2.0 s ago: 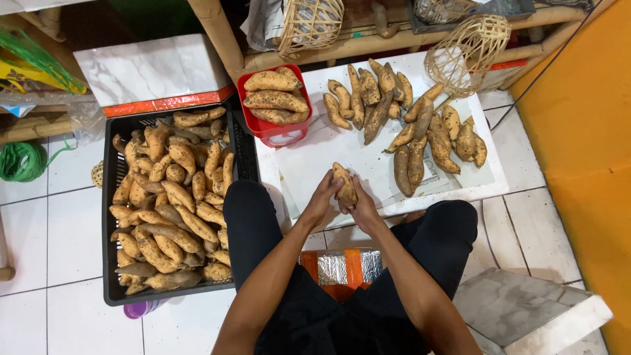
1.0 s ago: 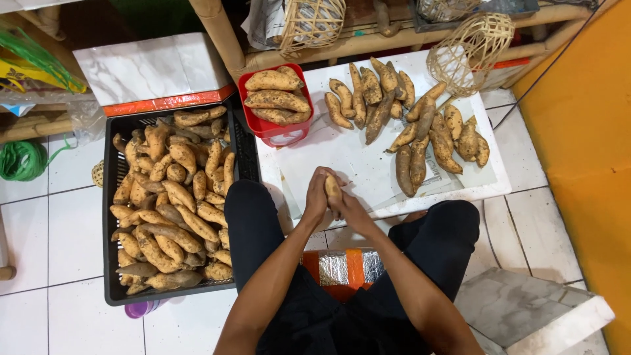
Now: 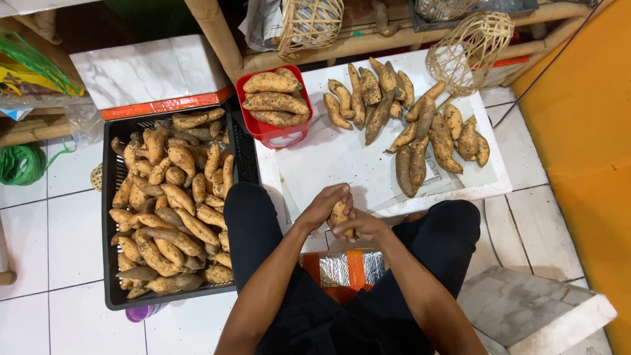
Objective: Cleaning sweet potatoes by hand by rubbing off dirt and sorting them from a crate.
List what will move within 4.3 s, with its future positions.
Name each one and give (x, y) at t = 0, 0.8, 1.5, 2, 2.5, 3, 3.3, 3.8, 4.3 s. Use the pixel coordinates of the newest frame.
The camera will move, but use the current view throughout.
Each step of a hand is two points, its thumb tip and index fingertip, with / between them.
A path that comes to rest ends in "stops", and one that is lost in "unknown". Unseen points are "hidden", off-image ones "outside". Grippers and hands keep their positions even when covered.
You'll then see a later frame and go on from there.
short pale sweet potato: (341, 214) (343, 191) (341, 188) (346, 193) (346, 183) (355, 184) (360, 139) (266, 100) (264, 113)
left hand: (349, 185)/(347, 201) (360, 194)/(352, 188) (351, 171)/(343, 170) (335, 177)/(337, 172) (363, 193)/(348, 172) (340, 177)/(353, 168) (305, 160)/(310, 156) (268, 135)/(237, 118) (263, 134)/(234, 120)
right hand: (333, 232)/(336, 223) (329, 213)/(332, 195) (326, 210)/(334, 200) (339, 219)/(346, 214) (342, 204)/(344, 193) (347, 187)/(347, 185) (335, 152)/(351, 139) (244, 122)/(255, 91) (246, 121)/(258, 108)

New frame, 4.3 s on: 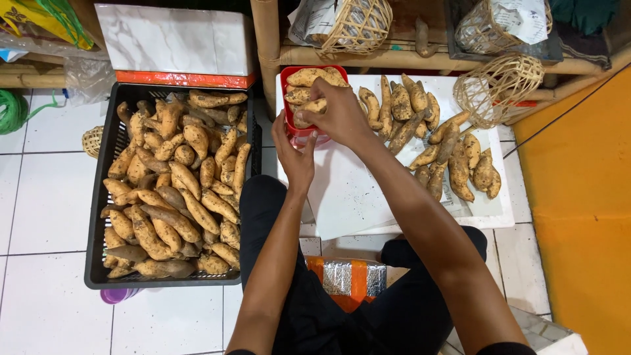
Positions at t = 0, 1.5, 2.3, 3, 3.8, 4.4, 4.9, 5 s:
long dark brown sweet potato: (422, 177) (422, 177) (421, 185) (354, 182) (393, 213) (392, 212) (395, 210) (398, 212)
left hand: (311, 131)/(283, 111) (322, 161)/(295, 141) (390, 209)/(389, 206) (358, 175)/(361, 179) (396, 226)/(388, 211) (397, 225)/(385, 212) (402, 215)/(391, 210) (399, 213)/(395, 213)
right hand: (298, 114)/(315, 104) (465, 178)/(467, 176) (414, 194)/(419, 200) (402, 197)/(395, 205) (411, 188)/(400, 207) (405, 191)/(399, 205) (411, 188)/(399, 194) (417, 189)/(405, 203)

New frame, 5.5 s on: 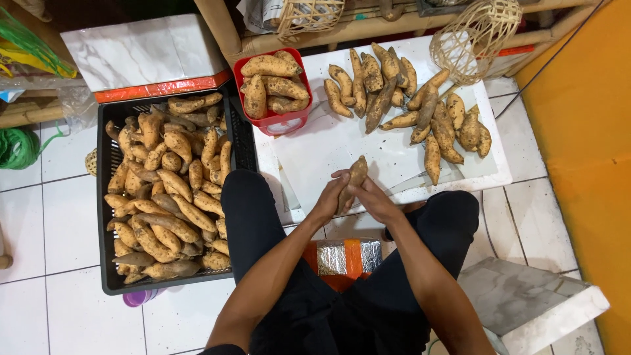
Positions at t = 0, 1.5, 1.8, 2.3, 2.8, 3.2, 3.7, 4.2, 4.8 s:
long dark brown sweet potato: (352, 183) (366, 169) (392, 161) (344, 194) (340, 196) (338, 180) (338, 192) (337, 188) (339, 180)
left hand: (346, 174)/(356, 190) (368, 196)/(361, 181) (336, 169)/(349, 179) (331, 159)/(336, 166) (328, 159)/(331, 165) (349, 170)/(348, 169) (339, 166)/(335, 173) (336, 162)/(334, 170) (316, 152)/(323, 158)
right hand: (349, 186)/(349, 188) (377, 161)/(357, 164) (408, 154)/(382, 154) (351, 178)/(339, 205) (337, 190)/(331, 200) (331, 199)/(334, 193) (337, 203)/(331, 207) (330, 202)/(331, 197) (351, 175)/(336, 168)

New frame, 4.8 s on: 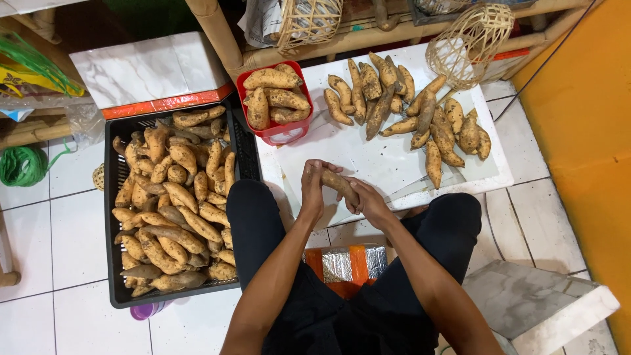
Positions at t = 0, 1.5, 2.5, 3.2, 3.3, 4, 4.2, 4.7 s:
long dark brown sweet potato: (340, 186) (333, 186) (332, 187) (333, 189) (335, 185) (357, 176) (355, 183) (348, 176)
left hand: (317, 160)/(324, 165) (314, 161)/(329, 162) (315, 162)/(328, 163) (320, 163)/(328, 163) (324, 164)/(328, 162) (344, 175)/(348, 171) (357, 185)/(357, 188) (343, 175)/(348, 183)
right hand: (352, 181)/(337, 175) (342, 192)/(329, 198) (341, 189)/(332, 201) (342, 192)/(331, 197) (347, 189)/(336, 189) (381, 167)/(369, 165) (377, 171)/(370, 162) (362, 178)/(367, 157)

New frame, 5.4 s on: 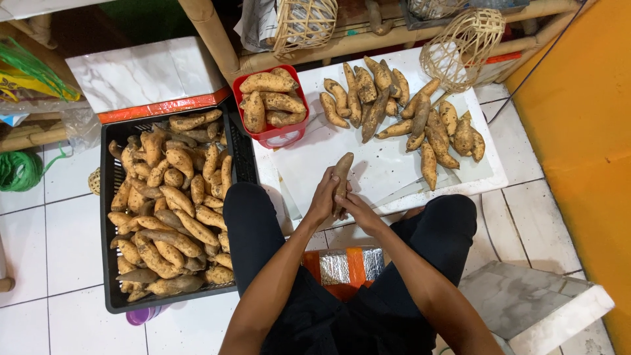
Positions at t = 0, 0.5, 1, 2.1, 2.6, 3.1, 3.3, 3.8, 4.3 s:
long dark brown sweet potato: (340, 181) (338, 186) (339, 186) (337, 187) (340, 186) (339, 190) (340, 191) (343, 193) (339, 198)
right hand: (335, 194)/(333, 208) (329, 196)/(329, 208) (331, 201)/(329, 208) (330, 201)/(332, 210) (335, 194)/(330, 205) (340, 189)/(327, 201) (334, 207)/(333, 210) (343, 207)/(341, 215) (337, 208)/(338, 213)

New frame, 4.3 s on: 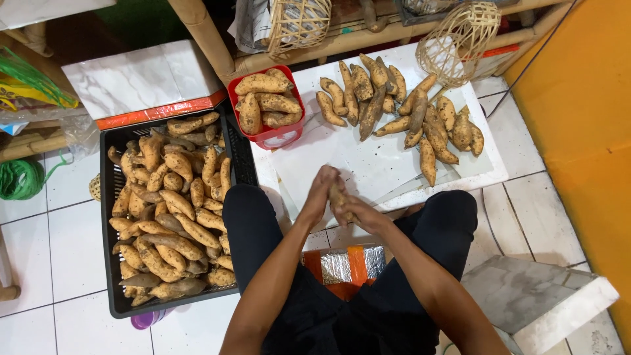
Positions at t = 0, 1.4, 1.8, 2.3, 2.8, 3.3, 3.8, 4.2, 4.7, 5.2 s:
left hand: (337, 170)/(342, 172) (337, 175)/(335, 155) (333, 169)/(343, 177) (321, 168)/(324, 174) (311, 167)/(321, 173) (315, 166)/(326, 175) (321, 169)/(325, 180) (341, 174)/(345, 176) (316, 166)/(324, 168) (350, 181)/(344, 178)
right hand: (336, 208)/(337, 213) (337, 192)/(336, 212) (332, 203)/(328, 218) (332, 205)/(330, 214) (328, 206)/(337, 200) (340, 192)/(337, 207) (330, 202)/(337, 197) (336, 187)/(336, 186) (339, 186)/(335, 193) (352, 177)/(334, 183)

